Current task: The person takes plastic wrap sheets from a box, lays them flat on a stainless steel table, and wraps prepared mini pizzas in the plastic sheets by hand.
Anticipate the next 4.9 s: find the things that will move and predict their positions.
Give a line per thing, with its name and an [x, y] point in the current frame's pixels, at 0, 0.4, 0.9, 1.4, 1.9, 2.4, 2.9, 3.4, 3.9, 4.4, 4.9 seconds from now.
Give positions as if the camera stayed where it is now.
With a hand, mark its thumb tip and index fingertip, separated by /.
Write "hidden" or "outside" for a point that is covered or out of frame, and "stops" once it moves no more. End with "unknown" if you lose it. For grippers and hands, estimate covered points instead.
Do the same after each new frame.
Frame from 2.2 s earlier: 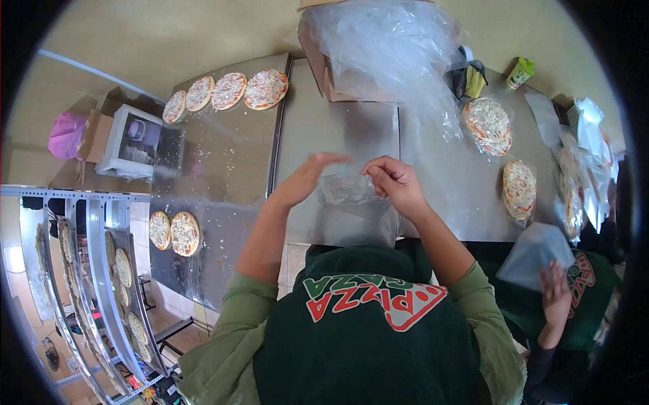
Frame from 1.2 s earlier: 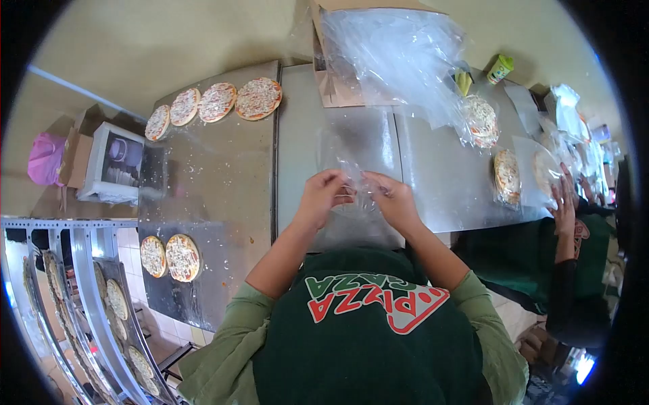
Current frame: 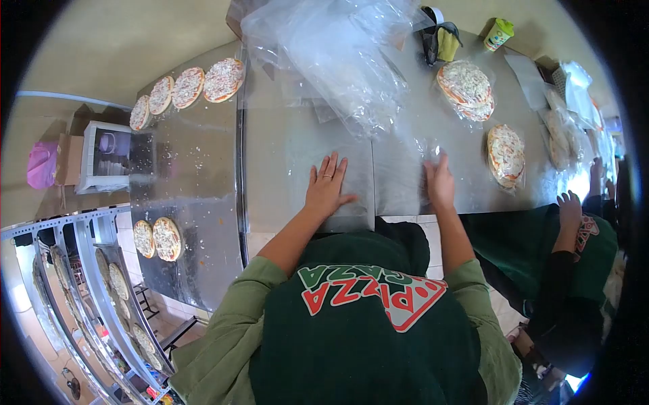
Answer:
clear plastic wrap sheet: [380, 182] [358, 186] [360, 188] [360, 188] [360, 188] [360, 188] [329, 182] [400, 181] [430, 187] [383, 179] [375, 174]
mini pizza: [167, 239] [167, 239] [167, 239] [164, 234] [260, 173] [369, 174] [372, 173] [372, 173] [372, 173] [379, 175] [377, 173]
left hand: [352, 196]/[345, 162] [339, 203]/[327, 157] [187, 222]/[172, 227] [154, 270]/[157, 241] [213, 174]/[246, 153] [330, 150]/[346, 156] [296, 162]/[295, 161] [383, 189]/[384, 166] [415, 194]/[447, 157] [363, 182]/[368, 154] [367, 183]/[374, 156]
right hand: [429, 164]/[438, 150] [403, 191]/[400, 157] [406, 192]/[402, 162] [393, 200]/[400, 158] [428, 196]/[425, 164] [411, 195]/[411, 173] [334, 177]/[341, 163] [432, 193]/[452, 180] [449, 200]/[458, 194] [383, 202]/[382, 193] [365, 209]/[366, 200]

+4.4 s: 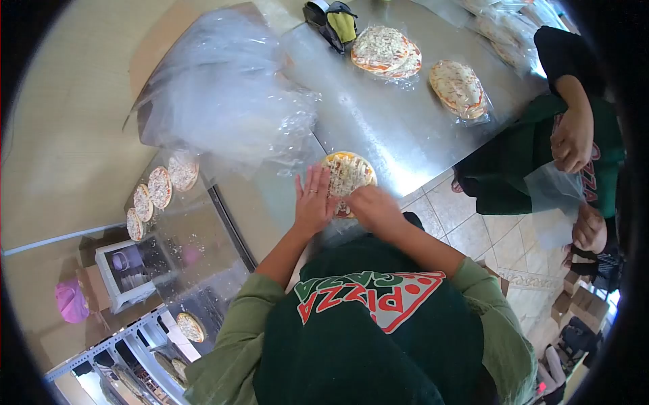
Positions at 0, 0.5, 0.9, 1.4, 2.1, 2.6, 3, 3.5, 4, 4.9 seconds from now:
clear plastic wrap sheet: [347, 186] [342, 184] [339, 187] [407, 125] [414, 123] stops
mini pizza: [347, 182] [346, 180] [339, 184] [407, 124] [414, 121] stops
clear plastic wrap sheet: hidden hidden hidden hidden [231, 102] [235, 187] [244, 211] [242, 221] [224, 223] [280, 228]
pile of clear plastic sheets: [223, 96] [223, 96] [223, 96] [220, 95] [219, 70] [255, 57] [228, 80] stops
left hand: [336, 197]/[325, 170] [339, 196]/[331, 170] [307, 194]/[311, 189] [191, 122]/[192, 109] [205, 98]/[213, 91] [183, 210]/[207, 198] [210, 236]/[222, 227] [219, 253]/[227, 238] [205, 266]/[197, 268] [242, 227]/[257, 237]
right hand: [357, 208]/[351, 200] [349, 220]/[345, 212] [342, 173]/[351, 157] [410, 121]/[419, 93] [218, 117]/[207, 95] [214, 98]/[210, 87] [257, 197]/[258, 194] [274, 247]/[246, 241] [241, 238]/[237, 234] [293, 205]/[292, 209]

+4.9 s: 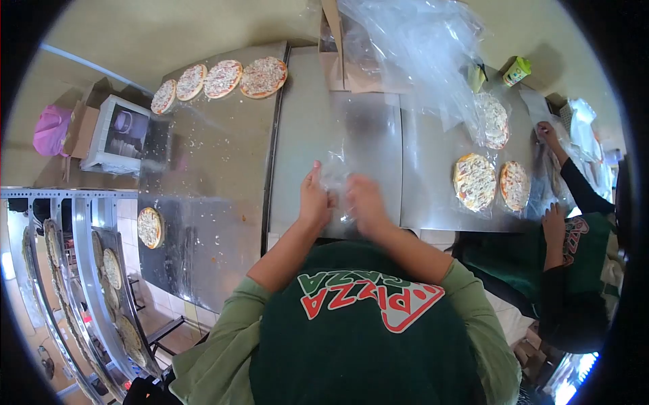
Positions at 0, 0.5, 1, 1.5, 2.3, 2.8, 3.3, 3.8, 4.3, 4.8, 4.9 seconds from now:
clear plastic wrap sheet: [338, 187] [359, 190] [380, 193] [365, 201] [373, 193] stops
mini pizza: [150, 228] [150, 228] [150, 228] [150, 228] [150, 228] [150, 228] [150, 228] [145, 223] [174, 193] [366, 181] [368, 180]
left hand: [313, 162]/[320, 180] [297, 184]/[291, 185] [351, 195]/[341, 186] [325, 199]/[325, 194] [359, 185]/[357, 168] [353, 219]/[340, 177] [162, 226]/[162, 229] [138, 261]/[146, 232] [161, 229]/[163, 197] [319, 157]/[362, 162] [325, 156]/[363, 163]
right hand: [368, 175]/[368, 178] [427, 162]/[429, 156] [431, 174]/[431, 168] [407, 203]/[395, 174] [400, 214]/[391, 192] [396, 195]/[396, 171] [402, 185]/[400, 166] [400, 187]/[398, 162] [409, 182]/[405, 166] [419, 179]/[415, 165] [419, 179]/[416, 166]

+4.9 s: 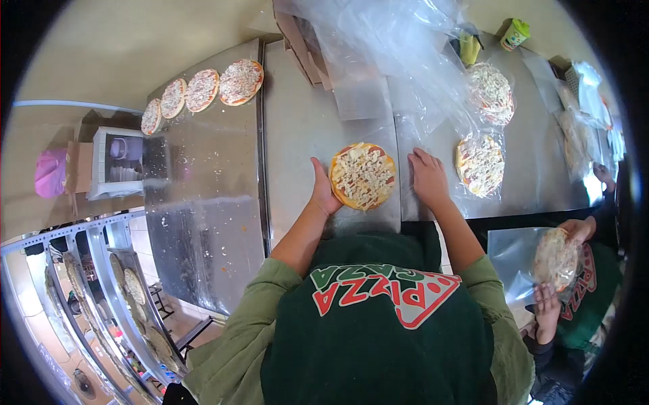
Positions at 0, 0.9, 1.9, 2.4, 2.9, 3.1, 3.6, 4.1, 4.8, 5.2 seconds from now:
clear plastic wrap sheet: [370, 192] [349, 189] [392, 181] [400, 177] [366, 180] [366, 176] [368, 176] [384, 173] [487, 164] [518, 166]
mini pizza: [362, 176] [362, 174] [362, 174] [362, 174] [365, 175] [367, 172] [369, 173] [385, 171] [488, 162] [519, 165]
left hand: [312, 158]/[355, 159] [300, 167]/[305, 169] [409, 184]/[417, 142] [414, 184]/[424, 136] [354, 190]/[351, 161] [365, 202]/[363, 166] [356, 173]/[353, 146] [352, 162]/[360, 166] [478, 142]/[458, 135] [405, 137]/[402, 125]
right hand: [417, 169]/[413, 155] [375, 200]/[376, 202] [436, 158]/[443, 156] [438, 169]/[443, 163] [390, 188]/[393, 183] [367, 203]/[369, 197] [367, 217]/[370, 208] [412, 164]/[411, 163] [507, 159]/[507, 162] [528, 151]/[543, 141]

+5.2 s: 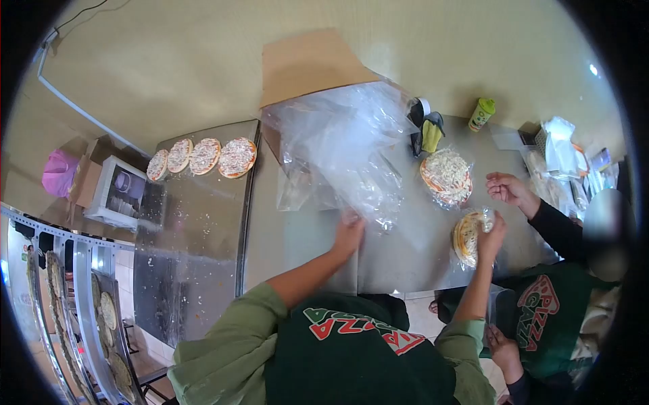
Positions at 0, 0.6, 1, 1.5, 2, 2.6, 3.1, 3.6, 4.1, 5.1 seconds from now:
clear plastic wrap sheet: hidden hidden hidden hidden hidden hidden hidden [314, 151] [260, 145] [280, 233]
pile of clear plastic sheets: [340, 147] [319, 130] [302, 149] [303, 168] [333, 160] [316, 119] [320, 120] [322, 120] [327, 126] [319, 139]
left hand: [364, 221]/[363, 211] [290, 180]/[274, 156] [317, 190]/[287, 165] [327, 245]/[326, 219] [288, 164]/[269, 133] [319, 149]/[303, 99] [317, 151]/[306, 100] [306, 153]/[309, 136] [238, 158]/[247, 153] [270, 241]/[269, 235]
right hand: [481, 224]/[496, 212] [396, 126]/[395, 118] [367, 198]/[370, 171] [329, 239]/[338, 207] [389, 177]/[392, 164] [358, 114]/[365, 106] [327, 126]/[325, 108] [340, 130]/[334, 119] [295, 152]/[290, 127] [289, 239]/[278, 236]

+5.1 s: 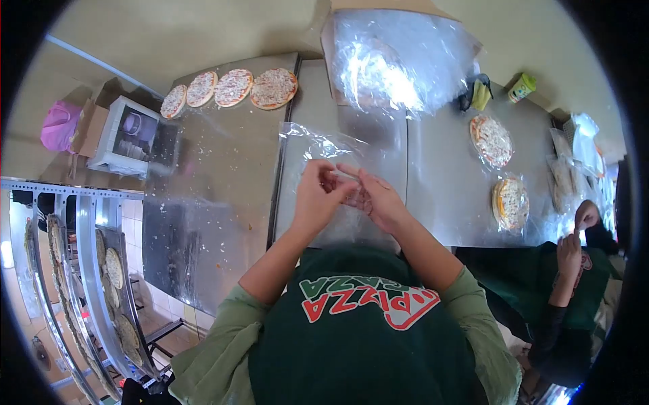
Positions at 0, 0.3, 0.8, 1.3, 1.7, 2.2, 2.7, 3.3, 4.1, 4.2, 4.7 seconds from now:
clear plastic wrap sheet: [335, 167] [365, 185] [367, 197] [395, 204] [420, 206] [401, 219] [399, 215] [391, 214] stops
mini pizza: [274, 89] [274, 89] [274, 89] [274, 89] [274, 89] [274, 89] [274, 89] [274, 89] [275, 107] [288, 121] [409, 192]
left hand: [335, 172]/[331, 165] [350, 179]/[357, 186] [308, 160]/[311, 181] [350, 182]/[348, 167] [399, 210]/[402, 170] [374, 236]/[392, 188] [357, 200]/[355, 162] [245, 119]/[253, 117] [242, 110]/[269, 94] [251, 120]/[279, 106] [379, 157]/[413, 175]
right hand: [360, 170]/[341, 167] [399, 198]/[393, 191] [424, 190]/[421, 189] [451, 196]/[452, 197] [477, 196]/[480, 188] [454, 234]/[445, 195] [457, 203]/[467, 185] [423, 197]/[437, 178] [437, 196]/[451, 180] [441, 194]/[452, 177] [453, 203]/[460, 189]

